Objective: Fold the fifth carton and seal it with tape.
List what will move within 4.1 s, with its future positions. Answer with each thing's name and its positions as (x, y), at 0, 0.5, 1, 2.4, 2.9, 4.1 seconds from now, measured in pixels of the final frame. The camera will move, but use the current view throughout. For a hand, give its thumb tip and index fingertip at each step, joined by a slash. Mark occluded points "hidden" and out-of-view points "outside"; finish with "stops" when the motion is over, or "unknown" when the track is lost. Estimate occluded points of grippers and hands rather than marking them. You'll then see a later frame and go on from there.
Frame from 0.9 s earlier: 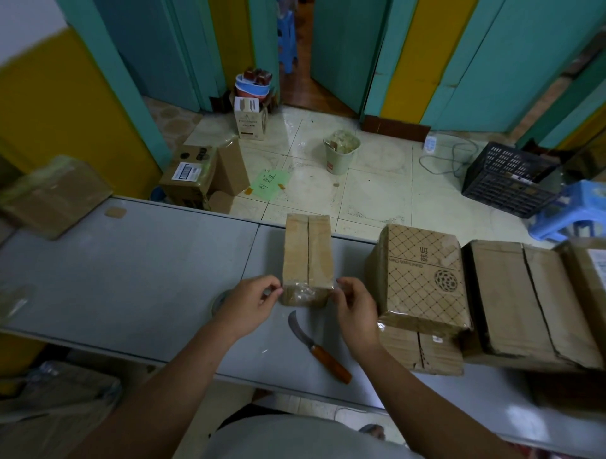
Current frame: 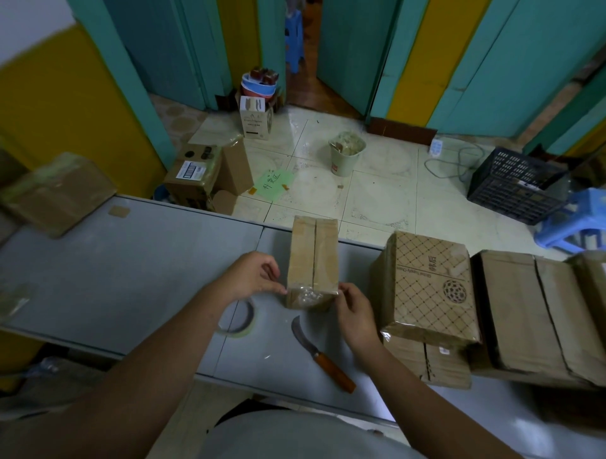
small plain cardboard carton: (312, 263) (317, 260) (309, 260) (322, 257) (343, 275) (361, 298)
left hand: (284, 298)/(278, 281) (283, 279)/(291, 265) (299, 299)/(301, 273) (296, 259)/(310, 263) (323, 265)/(333, 265) (338, 297)/(336, 274)
right hand: (338, 290)/(330, 285) (308, 304)/(323, 266) (304, 302)/(316, 269) (340, 254)/(369, 231) (356, 270)/(363, 253) (355, 320)/(364, 286)

